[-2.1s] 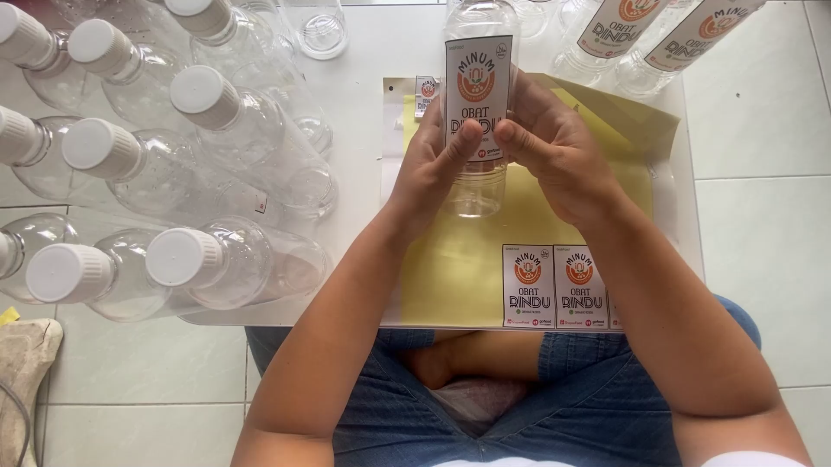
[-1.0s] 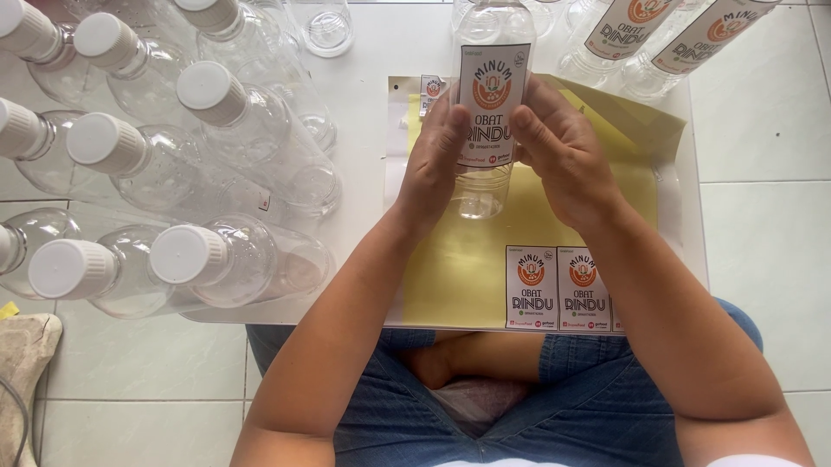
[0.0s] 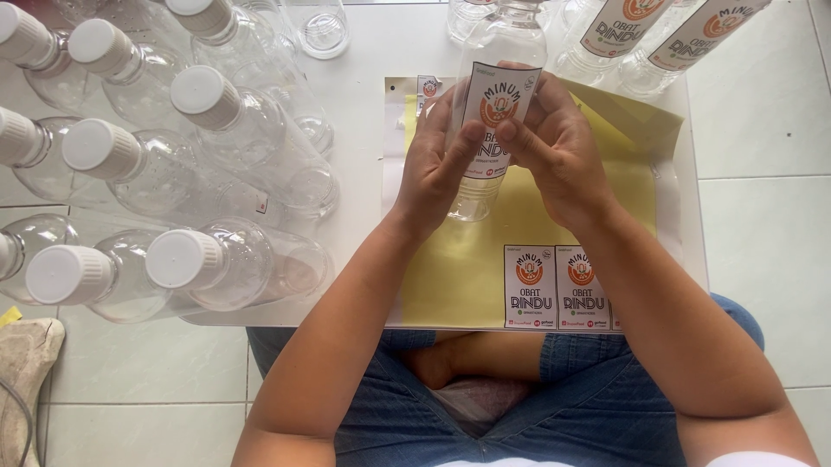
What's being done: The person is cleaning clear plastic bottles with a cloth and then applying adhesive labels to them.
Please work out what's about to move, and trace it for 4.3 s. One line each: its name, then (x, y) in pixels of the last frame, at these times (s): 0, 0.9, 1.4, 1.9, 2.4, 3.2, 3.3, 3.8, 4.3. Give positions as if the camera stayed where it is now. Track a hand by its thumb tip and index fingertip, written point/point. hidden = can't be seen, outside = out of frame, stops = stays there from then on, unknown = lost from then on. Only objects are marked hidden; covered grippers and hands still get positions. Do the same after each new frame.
clear plastic bottle with label and white cap: (493, 117) (504, 116) (452, 97) (465, 100) (448, 91) (499, 119) (491, 115) (472, 102) (477, 106)
small white cloth: hidden hidden hidden (534, 95) (482, 128) (571, 79) (554, 91) (496, 137) (516, 115)
left hand: (477, 130)/(480, 82) (478, 132)/(482, 80) (436, 115)/(466, 87) (457, 121)/(472, 85) (431, 106)/(450, 75) (492, 148)/(490, 90) (478, 136)/(485, 87) (466, 129)/(482, 102) (474, 135)/(484, 88)
right hand: (502, 130)/(502, 70) (530, 107)/(510, 59) (514, 111)/(507, 90) (539, 110)/(545, 88) (481, 135)/(476, 122) (562, 84)/(565, 53) (538, 96)/(541, 67) (497, 138)/(492, 128) (513, 123)/(512, 112)

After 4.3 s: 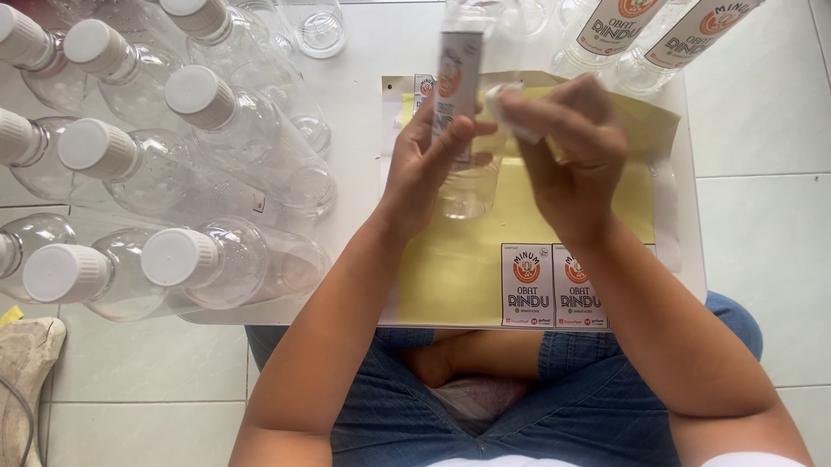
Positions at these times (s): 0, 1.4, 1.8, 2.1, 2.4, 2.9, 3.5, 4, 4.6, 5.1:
clear plastic bottle with label and white cap: (471, 104) (473, 101) (490, 112) (442, 77) (470, 99) (498, 106) (480, 100) (470, 93) (484, 102) (461, 82)
small white cloth: (509, 112) (489, 143) (539, 97) (459, 168) (483, 143) (549, 91) (491, 136) (496, 119) (494, 134) (481, 144)
left hand: (468, 131)/(478, 86) (459, 126)/(462, 67) (493, 152)/(479, 72) (424, 104)/(429, 57) (451, 117)/(463, 70) (491, 152)/(472, 73) (461, 124)/(469, 71) (461, 123)/(469, 71) (472, 135)/(466, 63) (451, 116)/(429, 53)
right hand: (507, 120)/(505, 109) (487, 148)/(483, 132) (528, 103)/(531, 83) (459, 175)/(449, 166) (488, 152)/(477, 131) (536, 95)/(541, 73) (492, 141)/(486, 124) (494, 130)/(495, 109) (491, 138)/(489, 122) (482, 146)/(479, 139)

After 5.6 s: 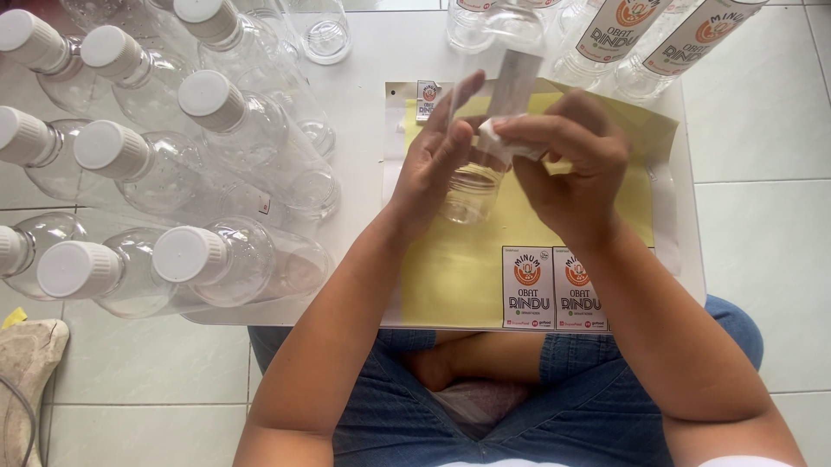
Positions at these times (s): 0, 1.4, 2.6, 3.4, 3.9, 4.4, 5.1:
clear plastic bottle with label and white cap: (493, 109) (507, 120) (453, 88) (458, 88) (457, 87) (445, 76) (501, 116)
small white cloth: (504, 140) (552, 100) (478, 166) (482, 172) (487, 164) (482, 184) (574, 82)
left hand: (470, 131)/(480, 72) (502, 157)/(501, 89) (447, 121)/(452, 69) (444, 122)/(468, 84) (434, 115)/(459, 76) (411, 107)/(460, 78) (492, 162)/(484, 92)
right hand: (499, 140)/(503, 129) (540, 100)/(541, 85) (473, 169)/(465, 157) (473, 167)/(469, 168) (479, 167)/(472, 160) (475, 188)/(474, 185) (561, 95)/(573, 76)

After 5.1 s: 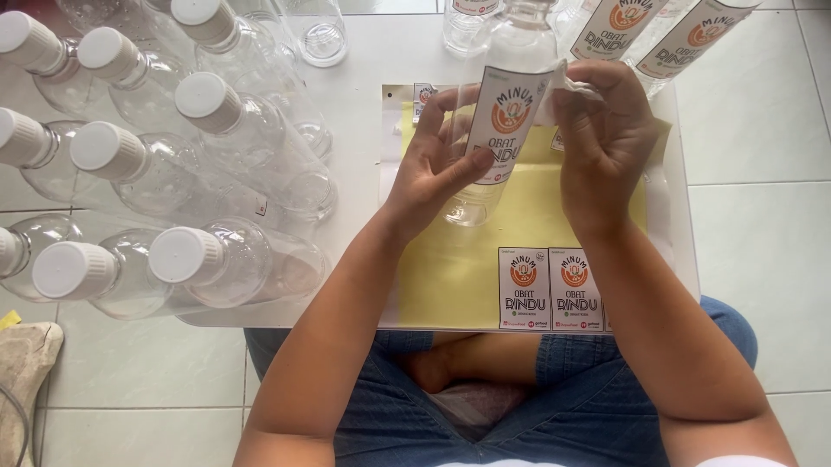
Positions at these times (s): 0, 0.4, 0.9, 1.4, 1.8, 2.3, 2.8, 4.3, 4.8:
clear plastic bottle with label and white cap: (499, 117) (504, 121) (501, 124) (498, 126) (504, 127) (506, 127) (504, 128) (522, 142) (521, 144)
small white cloth: (571, 83) (576, 78) (575, 77) (577, 80) (543, 95) (536, 95) (550, 98) hidden hidden
left hand: (490, 163)/(481, 94) (505, 181)/(479, 82) (508, 178)/(469, 84) (507, 181)/(470, 85) (511, 187)/(476, 88) (515, 189)/(482, 91) (517, 187)/(476, 89) (500, 191)/(516, 112) (487, 176)/(494, 139)
right hand: (558, 96)/(570, 77) (569, 81)/(570, 63) (568, 94)/(568, 60) (563, 95)/(567, 61) (568, 97)/(538, 91) (562, 97)/(537, 91) (566, 95)/(547, 85) (583, 97)/(586, 55) (571, 94)/(572, 55)

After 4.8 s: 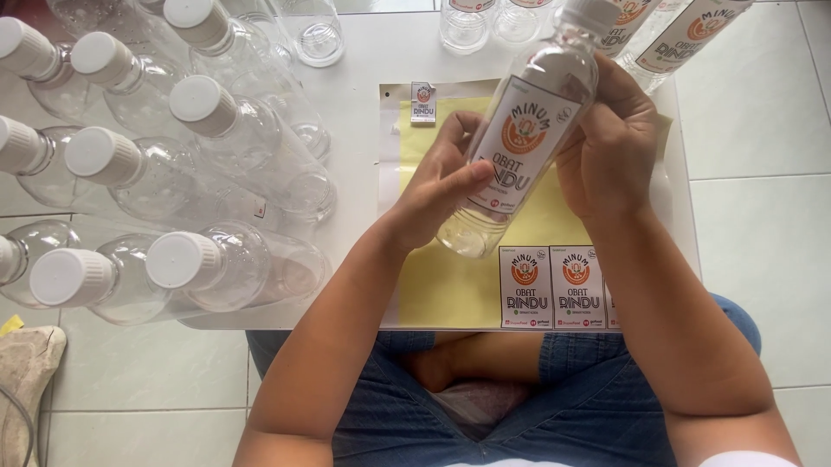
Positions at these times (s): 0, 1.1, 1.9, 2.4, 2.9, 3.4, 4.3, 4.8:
clear plastic bottle with label and white cap: (522, 140) (487, 108) (489, 110) (493, 110) (471, 101) (499, 115) (464, 94) (453, 86)
small white cloth: hidden (547, 90) (548, 99) (555, 74) (519, 114) (553, 87) hidden hidden
left hand: (487, 172)/(494, 135) (460, 132)/(469, 106) (462, 136)/(466, 116) (461, 136)/(473, 109) (444, 125)/(466, 103) (464, 137)/(483, 107) (437, 116)/(451, 86) (429, 111)/(444, 79)
right hand: (572, 88)/(574, 48) (537, 100)/(545, 79) (538, 109)/(547, 92) (555, 93)/(564, 65) (520, 117)/(523, 109) (556, 97)/(568, 63) (473, 162)/(457, 151) (471, 168)/(458, 165)

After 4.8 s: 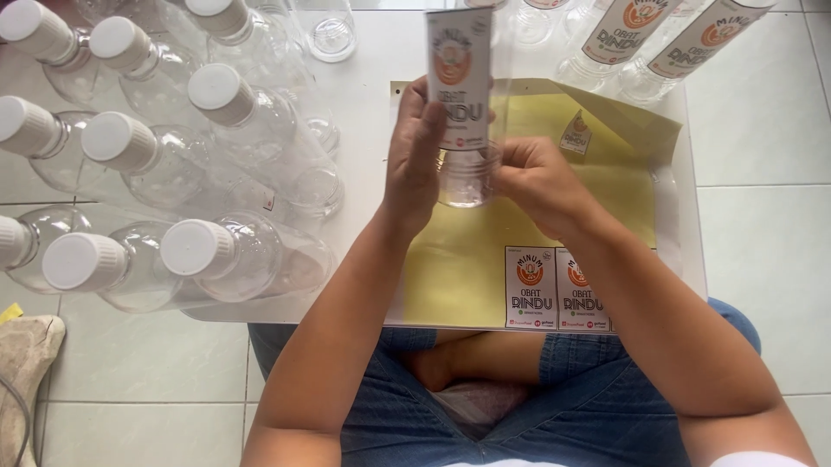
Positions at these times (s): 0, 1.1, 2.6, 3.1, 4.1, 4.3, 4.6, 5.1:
clear plastic bottle with label and white cap: (465, 86) (496, 106) (540, 5) (543, 13) (560, 13) (558, 13) (548, 14) (534, 2)
small white cloth: hidden hidden hidden hidden (479, 147) (477, 146) (448, 125) (396, 88)
left hand: (441, 109)/(455, 79) (472, 132)/(471, 96) (483, 166)/(474, 157) (497, 153)/(476, 155) (498, 149)/(481, 143) (498, 146)/(483, 141) (467, 109)/(472, 115) (392, 97)/(394, 73)
right hand: (478, 168)/(465, 165) (544, 87)/(545, 41) outside outside outside outside outside (383, 53)/(368, 18)

